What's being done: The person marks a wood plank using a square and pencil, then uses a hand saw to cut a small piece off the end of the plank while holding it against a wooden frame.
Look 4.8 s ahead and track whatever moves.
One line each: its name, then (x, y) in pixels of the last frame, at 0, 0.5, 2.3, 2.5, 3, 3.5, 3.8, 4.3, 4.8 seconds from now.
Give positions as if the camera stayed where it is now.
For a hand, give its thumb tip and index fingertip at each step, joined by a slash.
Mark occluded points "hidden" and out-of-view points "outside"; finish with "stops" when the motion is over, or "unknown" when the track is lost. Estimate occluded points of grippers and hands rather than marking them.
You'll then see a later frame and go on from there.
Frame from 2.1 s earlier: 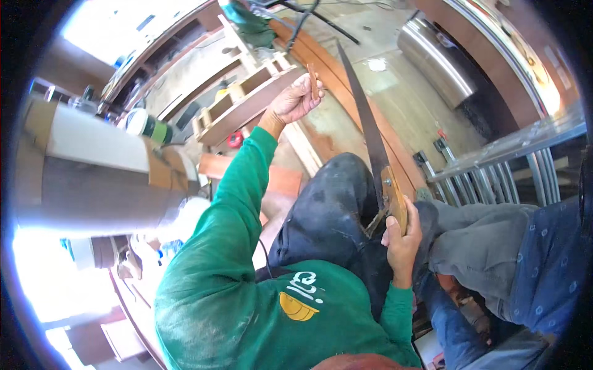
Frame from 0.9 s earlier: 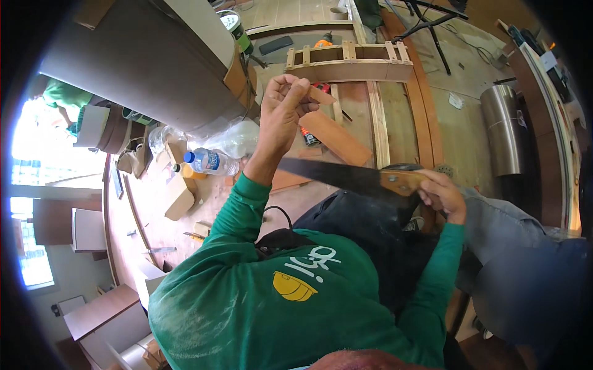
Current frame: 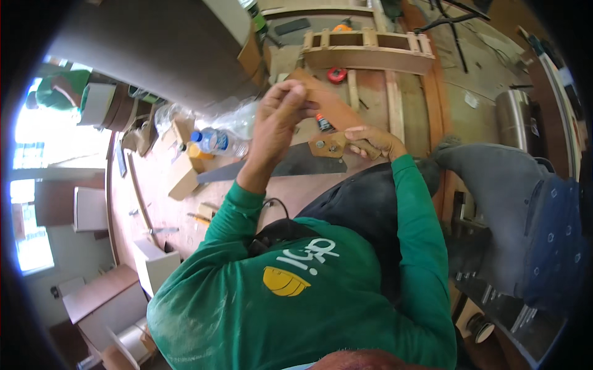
hand saw with wooden handle: (292, 161) (288, 182) (288, 182) (288, 182) (288, 182) (288, 182) (288, 182) (288, 182) hidden
small thin wood offcut: (309, 100) (331, 133) (459, 211) (458, 217) (454, 212) (457, 210) (448, 199) (472, 234) (451, 264)
long reddish wood plank: (332, 105) (332, 105) (334, 113) (339, 111) (341, 82) stops
short reddish wood plank: (301, 158) (301, 158) (301, 158) (301, 158) (301, 158) (292, 156) (313, 138) (446, 180) (451, 216)
left hand: (298, 89)/(303, 85) (326, 116)/(329, 117) (309, 91)/(299, 89) (312, 86)/(308, 88) (306, 67)/(304, 67) (299, 150)/(292, 144) (312, 141)/(309, 129) (447, 183)/(461, 175) (444, 234)/(460, 230)
right hand: (347, 132)/(343, 141) (322, 158)/(322, 157) (452, 209)/(451, 205) (454, 215)/(452, 211) (455, 211)/(452, 208) (452, 209)/(450, 205) (442, 200)/(441, 194) (467, 237)/(471, 228) (444, 267)/(452, 260)

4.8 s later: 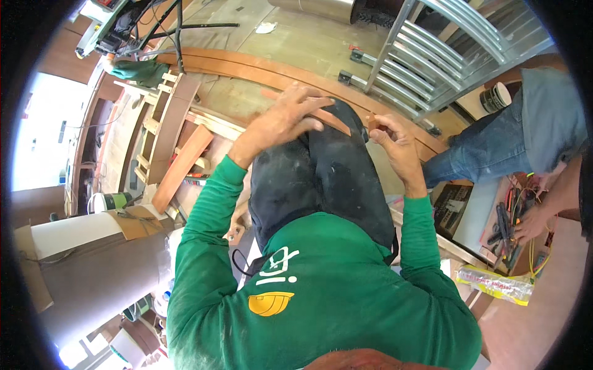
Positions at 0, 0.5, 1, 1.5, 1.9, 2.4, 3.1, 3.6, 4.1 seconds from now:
small thin wood offcut: (372, 123) (363, 119) (373, 109) (359, 121) (363, 128) (361, 122) (316, 75) (295, 72) (301, 73)
short reddish wood plank: (313, 110) (314, 108) (314, 96) (311, 105) (316, 104) (316, 105) (316, 104) (295, 110) (297, 109)
left hand: (323, 127)/(328, 105) (349, 130)/(338, 111) (352, 109)/(336, 95) (349, 125)/(340, 110) (360, 133)/(350, 106) (362, 124)/(353, 106) (318, 81)/(306, 65) (288, 81)/(283, 72) (290, 88)/(287, 76)
right hand: (371, 133)/(370, 119) (363, 128)/(362, 117) (372, 116)/(370, 105) (362, 131)/(358, 124) (362, 129)/(358, 121) (359, 127)/(357, 116) (331, 77)/(326, 65) (309, 80)/(309, 66) (319, 83)/(319, 75)

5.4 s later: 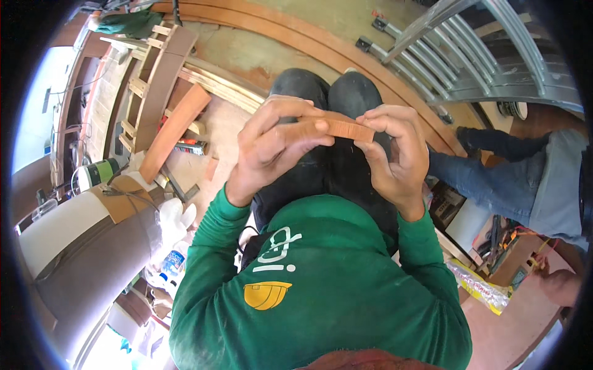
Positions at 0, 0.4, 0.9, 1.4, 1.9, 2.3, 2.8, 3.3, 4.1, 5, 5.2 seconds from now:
small thin wood offcut: (345, 129) (350, 99) (343, 97) (349, 116) (233, 111) (222, 102) (223, 95) (221, 88) (246, 69) (250, 74) (252, 71)
short reddish wood plank: (332, 117) (340, 112) (338, 109) (337, 120) (252, 118) (272, 115) (275, 113) (250, 93) (291, 86) (293, 93) (293, 94)
left hand: (327, 146)/(326, 124) (330, 113)/(327, 95) (332, 113)/(304, 76) (338, 107)/(325, 103) (219, 91)/(233, 75) (215, 90)/(239, 80) (216, 89)/(240, 85) (217, 85)/(239, 82) (244, 62)/(255, 59) (249, 80)/(255, 73) (249, 79)/(256, 71)
right hand: (357, 142)/(368, 125) (362, 115)/(371, 97) (366, 111)/(372, 97) (357, 133)/(370, 117) (255, 140)/(260, 111) (239, 128)/(232, 91) (248, 141)/(237, 114) (271, 119)/(260, 93) (305, 82)/(302, 66) (310, 84)/(304, 70) (311, 86)/(305, 72)

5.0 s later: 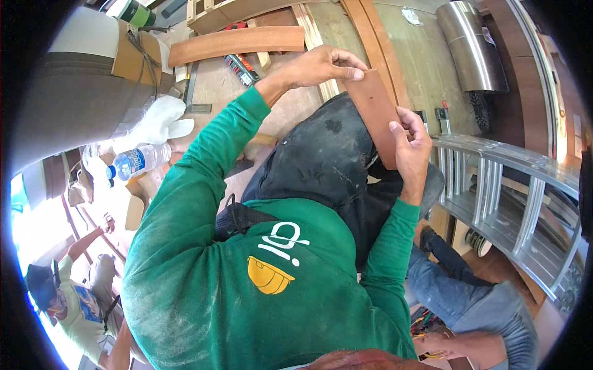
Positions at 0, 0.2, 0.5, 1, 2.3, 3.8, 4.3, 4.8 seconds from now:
small thin wood offcut: (363, 71) (368, 72) (364, 71) (368, 71) (337, 98) (248, 113) (366, 82) (395, 96)
short reddish wood plank: (376, 116) (375, 116) (375, 116) (377, 116) (354, 119) (265, 93) stops
left hand: (362, 76)/(363, 74) (364, 76)/(366, 73) (361, 77)/(363, 74) (365, 79)/(366, 72) (335, 108)/(336, 98) (246, 113)/(257, 108) (241, 176)/(243, 163) (257, 196)/(250, 177)
right hand: (393, 123)/(397, 109) (392, 124)/(396, 110) (392, 123)/(397, 110) (391, 124)/(397, 111) (344, 133)/(355, 112) (249, 123)/(244, 101) (363, 84)/(359, 77) (397, 96)/(396, 87)

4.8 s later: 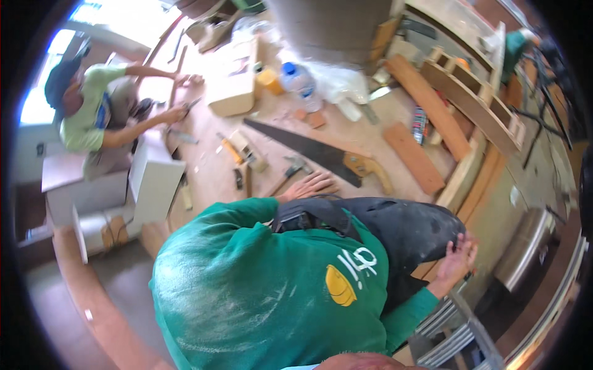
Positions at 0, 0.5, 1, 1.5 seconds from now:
small thin wood offcut: (469, 240) (505, 223) (410, 221) (421, 232)
left hand: (324, 203)/(335, 186) (327, 203)/(338, 188) (330, 197)/(336, 185) (261, 202)/(252, 186)
right hand: (470, 241)/(473, 235) (500, 222)/(504, 211) (411, 227)/(418, 211) (418, 237)/(422, 229)

